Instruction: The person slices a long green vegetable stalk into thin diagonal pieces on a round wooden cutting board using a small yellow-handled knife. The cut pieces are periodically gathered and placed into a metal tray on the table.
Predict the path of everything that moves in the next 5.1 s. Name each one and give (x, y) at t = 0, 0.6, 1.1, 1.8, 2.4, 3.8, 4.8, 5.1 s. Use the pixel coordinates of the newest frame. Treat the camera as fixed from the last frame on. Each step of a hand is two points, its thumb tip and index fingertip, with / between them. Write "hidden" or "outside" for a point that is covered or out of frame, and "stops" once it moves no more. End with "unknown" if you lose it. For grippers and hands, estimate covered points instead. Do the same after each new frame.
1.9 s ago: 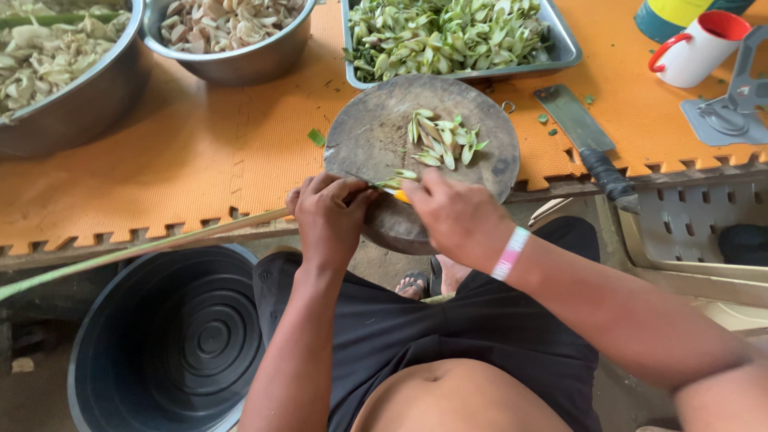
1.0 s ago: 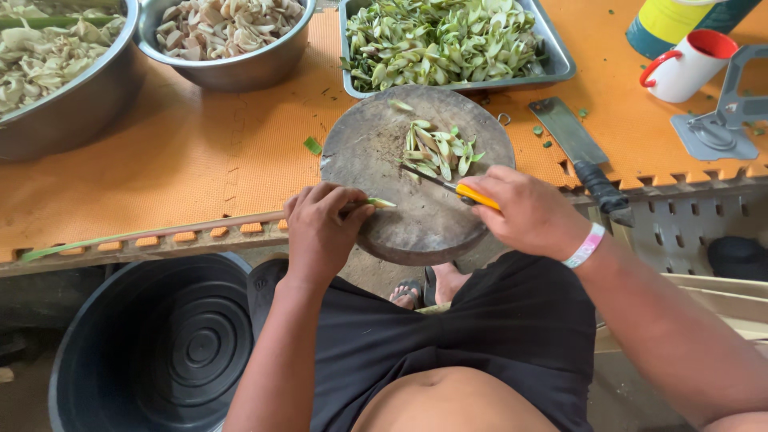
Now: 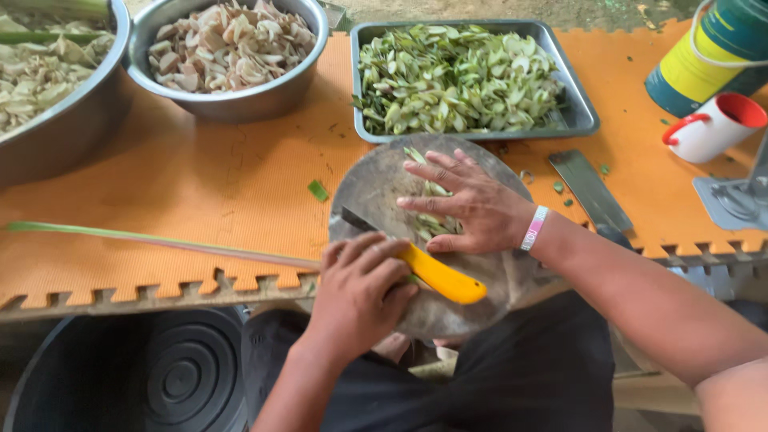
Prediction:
yellow-handled knife: (410, 256) (410, 256) (410, 256) (418, 238) (458, 218) (469, 288) (495, 301) (435, 277)
long green vegetable stalk: (216, 250) (231, 240) (232, 241) (228, 223) (231, 236) (218, 258) (219, 270) (216, 280)
handful of green stalk slices: (434, 206) (430, 93) hidden hidden hidden hidden hidden hidden
left hand: (412, 290)/(401, 276) (415, 281)/(402, 265) (413, 276)/(401, 260) (411, 262)/(404, 250) (404, 257)/(402, 248) (405, 256)/(392, 251) (402, 269)/(399, 262) (405, 268)/(392, 259)
right hand: (429, 252)/(401, 204) (415, 91)/(411, 71) (454, 214)/(447, 201) (449, 279)/(422, 219) (478, 252)/(477, 226) (491, 323)/(480, 283) (513, 335)/(502, 296) (462, 309)/(446, 276)

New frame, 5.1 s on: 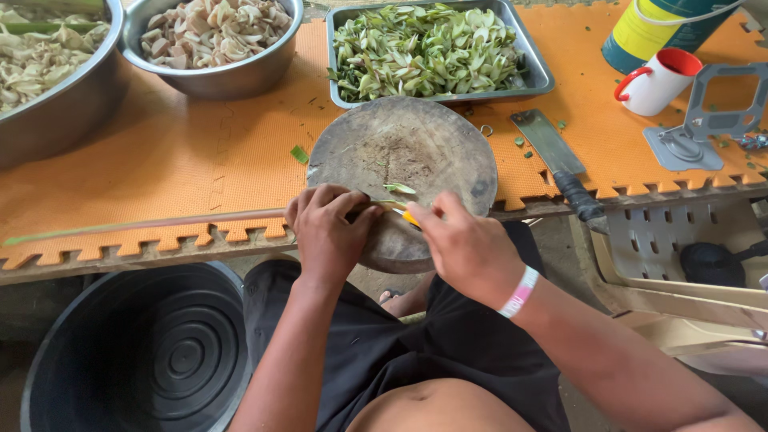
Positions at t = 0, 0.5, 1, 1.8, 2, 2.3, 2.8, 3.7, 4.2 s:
yellow-handled knife: (402, 212) (457, 246) (402, 216) (459, 239) (454, 219) (440, 214) (407, 217) (457, 239) (419, 224)
long green vegetable stalk: (204, 218) (204, 220) (208, 218) (215, 215) (217, 222) stops
small pile of green and pink stalk slices: (400, 188) (400, 188) (400, 188) (400, 188) (408, 194) (428, 178) stops
left hand: (376, 209)/(364, 201) (378, 211)/(366, 201) (376, 214)/(363, 204) (368, 211)/(366, 204) (360, 211)/(355, 199) (373, 217)/(365, 208) stops
right hand: (426, 236)/(411, 207) (482, 270)/(464, 239) (423, 239)/(411, 208) (484, 268)/(468, 235) (474, 241)/(462, 211) (460, 234)/(450, 205) (428, 241)/(415, 213) (478, 266)/(466, 233) (438, 251)/(427, 219)

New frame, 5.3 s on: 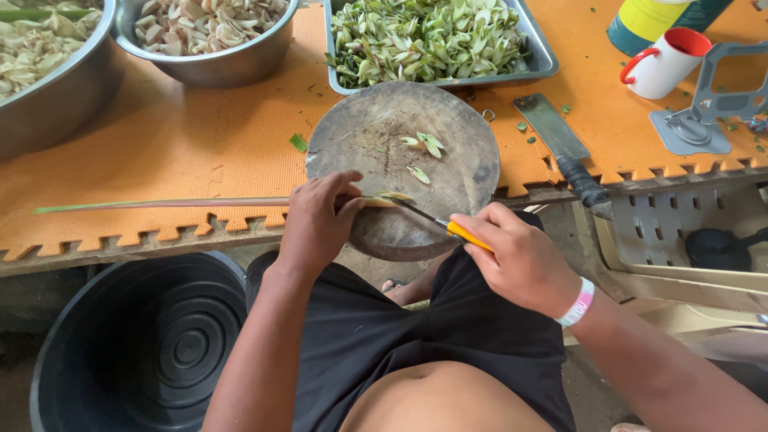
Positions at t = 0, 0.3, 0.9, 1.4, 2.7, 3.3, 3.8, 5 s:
yellow-handled knife: (446, 226) (455, 194) (417, 206) (463, 225) (456, 219) (415, 199) (421, 211) (432, 220)
left hand: (362, 199)/(360, 177) (368, 198)/(357, 191) (378, 197)/(367, 190) (368, 195)/(358, 182) (358, 197)/(358, 187) (366, 196)/(356, 188) stops
right hand: (470, 248)/(455, 218) (474, 219)/(462, 188) (453, 230)/(427, 199) (484, 252)/(471, 219) (474, 245)/(460, 211) (439, 222)/(423, 191) (454, 233)/(430, 204) (457, 243)/(440, 213)

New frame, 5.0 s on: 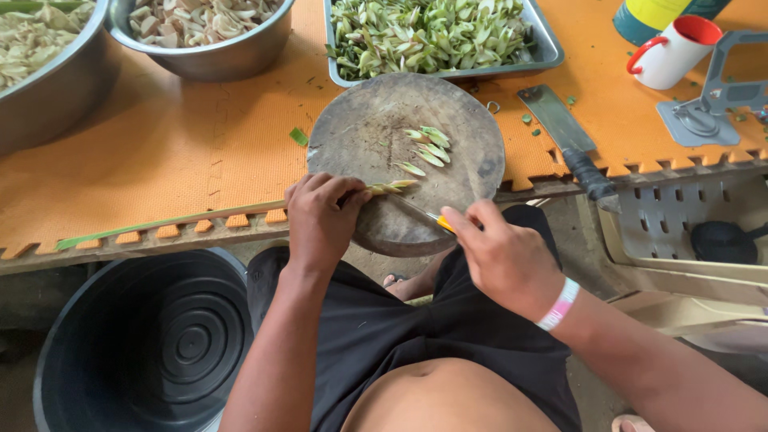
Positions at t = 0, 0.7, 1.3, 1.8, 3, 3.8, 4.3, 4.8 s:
yellow-handled knife: (437, 220) (463, 196) (387, 188) (462, 221) (462, 210) (424, 193) (408, 198) (438, 213)
left hand: (368, 194)/(361, 188) (349, 196)/(352, 185) (367, 190)/(358, 180) (359, 191)/(358, 178) (363, 196)/(345, 166) (365, 193)/(359, 183) (367, 192)/(358, 185) (357, 194)/(339, 177)
right hand: (462, 243)/(445, 213) (479, 219)/(468, 188) (415, 206)/(395, 181) (483, 244)/(467, 213) (483, 236)/(470, 204) (446, 215)/(428, 186) (439, 218)/(415, 192) (460, 239)/(445, 206)

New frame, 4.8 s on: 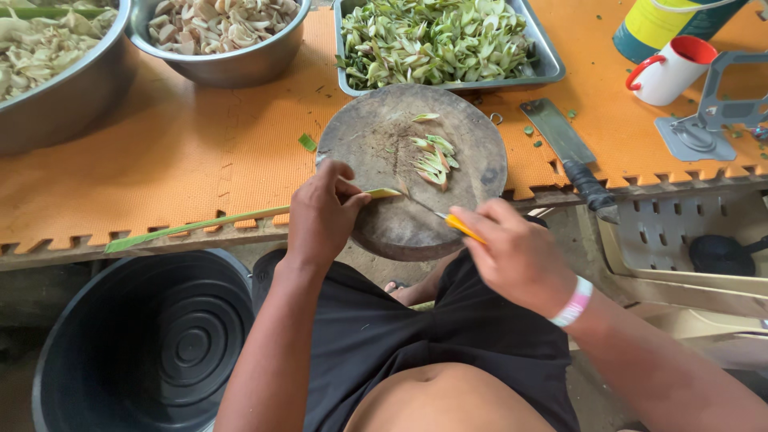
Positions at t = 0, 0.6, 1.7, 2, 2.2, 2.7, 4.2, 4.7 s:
yellow-handled knife: (445, 217) (423, 212) (444, 199) (449, 189) (409, 201) (455, 221) (462, 218) (463, 183)
long green vegetable stalk: (250, 215) (251, 213) (253, 215) (261, 210) (265, 210) stops
left hand: (366, 197)/(348, 180) (366, 193)/(339, 182) (357, 199)/(354, 189) (365, 196)/(364, 187) (371, 194)/(367, 187) (372, 193)/(366, 188) (358, 193)/(358, 184) (358, 194)/(357, 187)
right hand: (467, 243)/(453, 210) (456, 232)/(429, 204) (463, 222)/(450, 192) (470, 214)/(457, 183) (433, 221)/(416, 195) (478, 242)/(460, 214) (482, 245)/(468, 213) (480, 207)/(469, 177)

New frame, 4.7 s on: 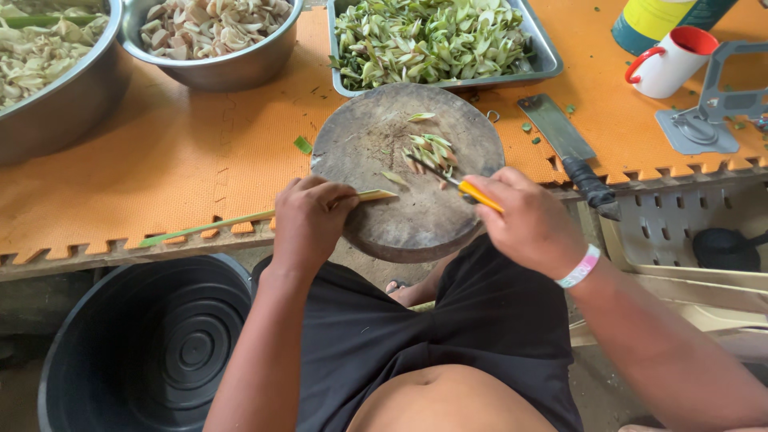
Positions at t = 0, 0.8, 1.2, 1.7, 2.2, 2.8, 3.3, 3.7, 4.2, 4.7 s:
yellow-handled knife: (460, 185) (455, 222) (473, 228) (395, 201) (462, 224) (462, 190) (396, 199) (466, 222) (391, 202) (460, 226)
long green vegetable stalk: (266, 215) (279, 208) (267, 212) (274, 211) (276, 212) (275, 215) (284, 210) stops
left hand: (354, 199)/(354, 192) (371, 200)/(369, 193) (352, 198)/(353, 191) (365, 196)/(356, 186) (365, 197)/(356, 188) (357, 203)/(351, 195) (372, 198)/(362, 188) (367, 198)/(363, 190) stops
right hand: (477, 209)/(465, 178) (480, 244)/(462, 217) (498, 254)/(481, 225) (419, 221)/(402, 195) (485, 248)/(469, 220) (477, 212)/(465, 184) (424, 216)/(405, 194) (489, 245)/(472, 216) (415, 219)/(399, 193) (484, 248)/(465, 221)

